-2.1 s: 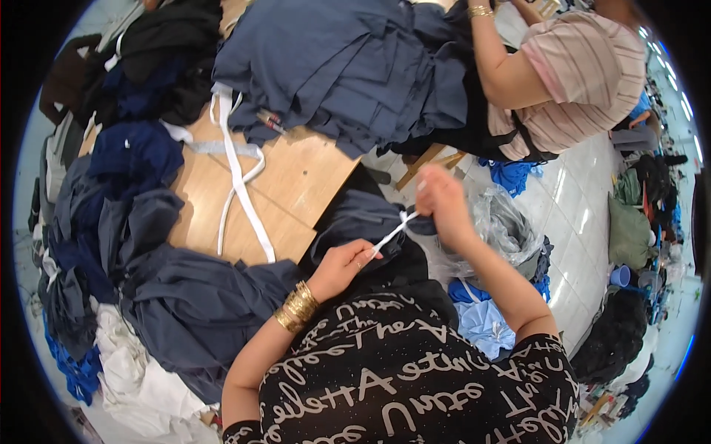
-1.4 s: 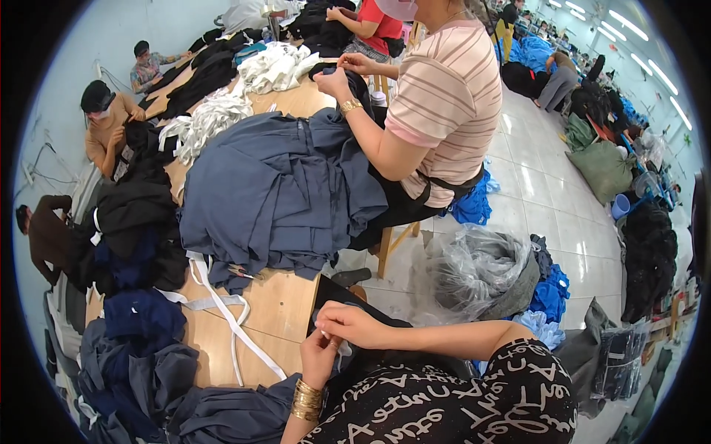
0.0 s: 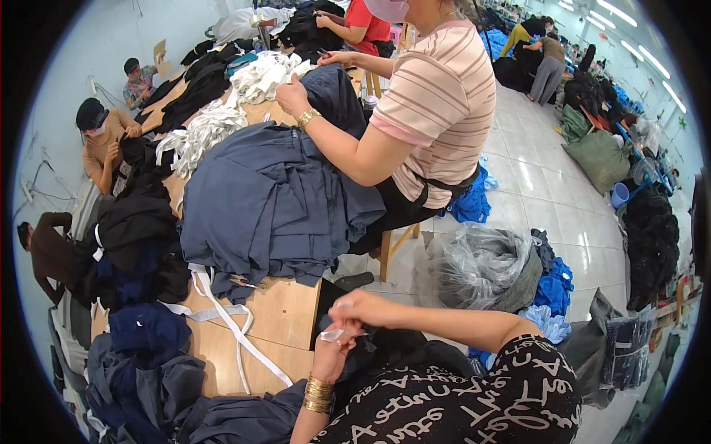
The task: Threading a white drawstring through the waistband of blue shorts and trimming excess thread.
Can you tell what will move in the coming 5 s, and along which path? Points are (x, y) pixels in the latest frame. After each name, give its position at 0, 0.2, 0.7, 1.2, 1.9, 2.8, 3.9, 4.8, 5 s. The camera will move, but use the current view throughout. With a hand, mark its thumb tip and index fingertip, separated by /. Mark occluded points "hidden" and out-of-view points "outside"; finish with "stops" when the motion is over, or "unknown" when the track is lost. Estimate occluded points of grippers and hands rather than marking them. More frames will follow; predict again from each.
blue-gray shorts: (361, 350) (356, 342) (354, 343) (344, 326) (349, 333) (357, 341) (225, 442) outside outside
white drawstring: (332, 334) (356, 323) (352, 328) (356, 335) (352, 330) (349, 331) hidden (170, 440) (170, 440)
left hand: (349, 331)/(351, 327) (359, 327)/(364, 324) (355, 332)/(353, 330) (364, 336)/(360, 333) (357, 332)/(359, 330) (354, 336)/(341, 326) outside (202, 440)/(183, 431) (201, 436)/(184, 429)
right hand: (333, 315)/(346, 327) (347, 297)/(355, 312) (370, 333)/(366, 326) (372, 337)/(372, 332) (369, 334)/(368, 325) (357, 328)/(360, 322) (153, 426)/(156, 418) outside (288, 434)/(263, 433)

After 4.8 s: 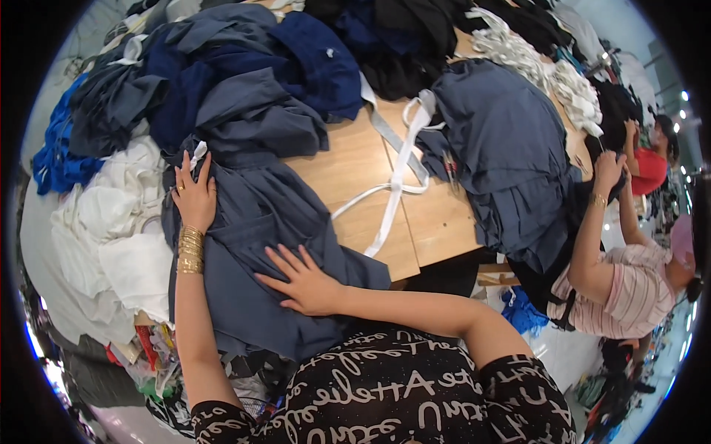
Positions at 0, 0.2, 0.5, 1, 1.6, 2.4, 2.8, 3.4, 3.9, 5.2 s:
blue-gray shorts: (267, 239) (276, 239) (322, 254) stops
blue-gray shorts: (505, 150) (505, 150) (502, 148) (525, 144) (508, 161) (493, 226) (507, 248) (463, 230) (432, 227) (395, 220)
left hand: (208, 181)/(206, 155) (213, 178)/(209, 154) (220, 181)/(211, 163) (453, 183)/(459, 194) (495, 261)/(507, 240) (501, 197)/(531, 173) (538, 214)/(534, 205) (475, 235)/(456, 197) (427, 191)/(419, 205) (344, 187)/(355, 156)
right hand: (282, 302)/(260, 274) (303, 286)/(286, 259) (468, 175)/(470, 153) (612, 190)/(603, 184) (517, 208)/(534, 192) (553, 222)/(539, 226) (643, 247)/(628, 242) (533, 175)/(510, 185) (503, 217)/(486, 186) (514, 215)/(511, 202)

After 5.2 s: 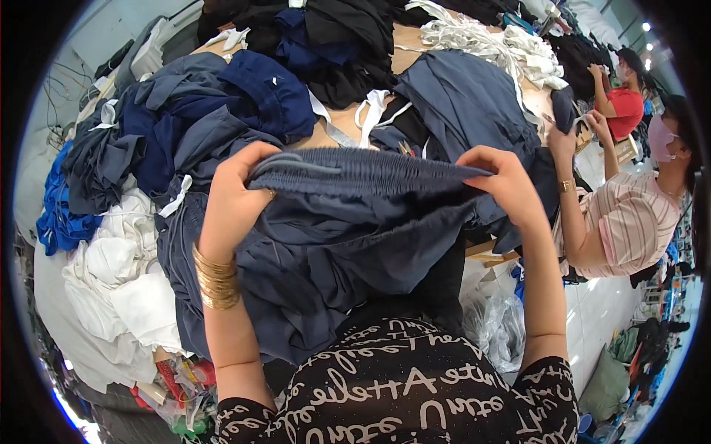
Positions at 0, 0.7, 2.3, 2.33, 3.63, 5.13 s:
blue-gray shorts: (367, 216) (393, 215) (379, 227) (380, 227) (370, 236) (364, 234)
left hand: (287, 191)/(291, 163) (350, 162)/(366, 155) (365, 222)/(365, 169) (362, 219)/(366, 165) (368, 244)/(359, 224) (372, 252)/(367, 234)
right hand: (469, 180)/(461, 168) (461, 190)/(448, 183) (398, 151)/(395, 163) (394, 150)/(391, 164) (365, 182)/(363, 185) (347, 171)/(346, 179)

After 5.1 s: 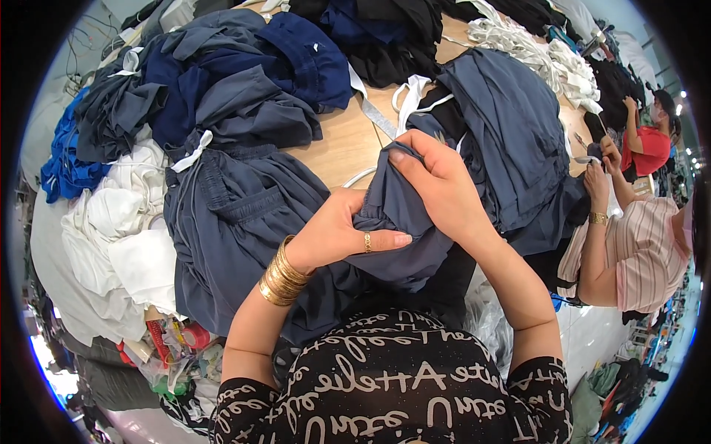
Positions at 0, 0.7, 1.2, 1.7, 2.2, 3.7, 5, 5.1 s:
blue-gray shorts: (400, 222) (392, 245) (395, 253) (402, 253) (401, 245) stops
red-handled thread snips: hidden (443, 146) (443, 146) (441, 148) (452, 177) (434, 265) (430, 249) (431, 247)
left hand: (406, 242)/(401, 222) (372, 234)/(385, 211) (372, 254)/(389, 240) (381, 254)/(397, 255) (372, 248)/(391, 242) (374, 257)/(396, 245) stops
right hand: (394, 153)/(390, 161) (419, 210)/(412, 188) (418, 215)/(419, 207) (440, 157)/(450, 149) (460, 174)/(458, 178) (423, 269)/(422, 266) (414, 265)/(419, 249) (417, 264)/(420, 250)

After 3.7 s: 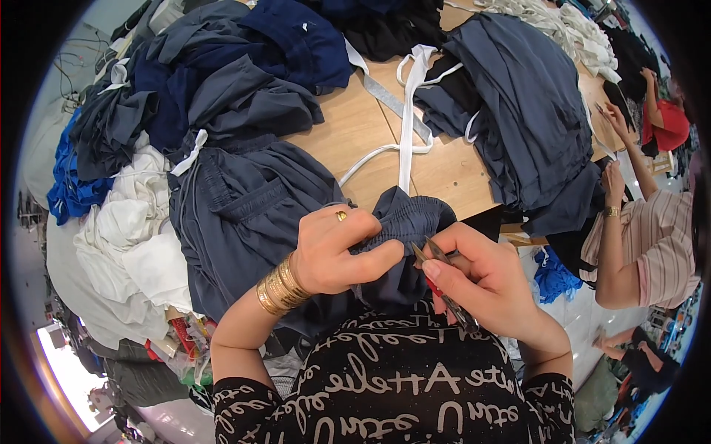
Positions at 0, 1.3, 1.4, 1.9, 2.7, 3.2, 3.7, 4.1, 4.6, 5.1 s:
blue-gray shorts: (402, 239) (402, 238) (403, 239) (405, 243) (417, 254) (432, 251) (420, 251) (410, 245) stops
red-handled thread snips: (438, 277) (433, 257) (435, 256) (470, 238) (478, 225) (491, 210) (486, 207) (469, 209) (447, 264) (442, 263)
left hand: (378, 256)/(400, 244) (379, 256)/(403, 248) (380, 257)/(403, 249) (378, 260)/(404, 253) (390, 232)/(399, 200) (407, 270)/(422, 239) (394, 274)/(409, 246) (405, 259)/(414, 242) (412, 248)/(414, 241) (414, 252)/(412, 246)
right hand: (431, 271)/(430, 267) (421, 267)/(427, 247) (424, 265)/(428, 248) (438, 250)/(444, 214) (450, 251)/(441, 236) (484, 239)/(481, 225) (472, 234)/(471, 220) (450, 233)/(470, 220) (437, 275)/(455, 261) unknown

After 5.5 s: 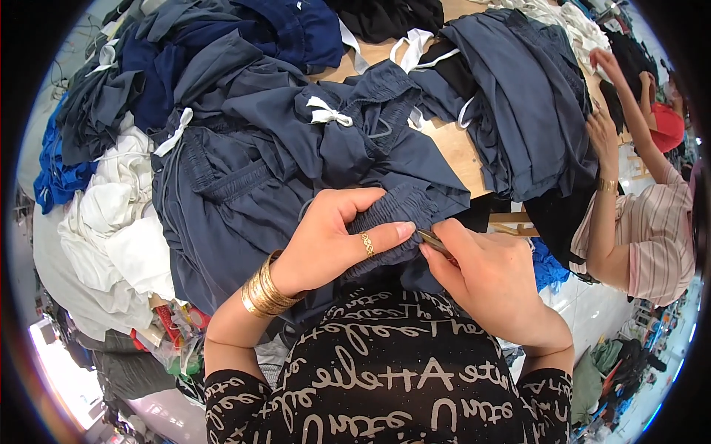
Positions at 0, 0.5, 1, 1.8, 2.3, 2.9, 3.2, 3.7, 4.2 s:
red-handled thread snips: (435, 244) (436, 240) (434, 235) (458, 235) (453, 246) (454, 246) (452, 244) (455, 245) (451, 239)
right hand: (429, 252)/(450, 249) (426, 247)/(450, 246) (430, 244)/(452, 244) (436, 245)/(459, 235) (442, 255)/(460, 239) (443, 256)/(460, 241) (441, 254)/(459, 240) (443, 254)/(460, 240) (427, 247)/(441, 240)

